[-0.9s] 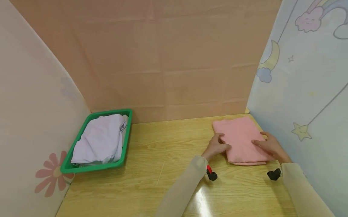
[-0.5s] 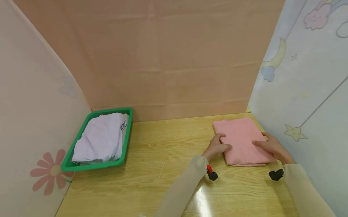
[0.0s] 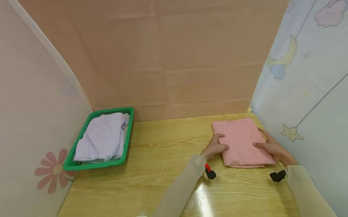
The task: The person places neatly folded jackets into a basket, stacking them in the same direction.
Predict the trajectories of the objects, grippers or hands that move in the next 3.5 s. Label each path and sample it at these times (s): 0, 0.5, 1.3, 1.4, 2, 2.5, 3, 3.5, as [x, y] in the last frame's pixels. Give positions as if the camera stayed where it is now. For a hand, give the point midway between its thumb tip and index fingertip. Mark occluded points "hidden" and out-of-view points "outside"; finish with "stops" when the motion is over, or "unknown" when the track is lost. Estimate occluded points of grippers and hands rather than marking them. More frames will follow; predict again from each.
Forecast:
folded pink jacket: [243, 142] [241, 143] [233, 141] [232, 140] [222, 135] [212, 133] [198, 134] [185, 133]
left hand: [232, 143] [231, 143] [223, 138] [221, 137] [211, 132] [200, 131] [187, 131] [173, 130]
right hand: [260, 136] [255, 139] [249, 135] [248, 134] [238, 129] [228, 128] [215, 128] [202, 126]

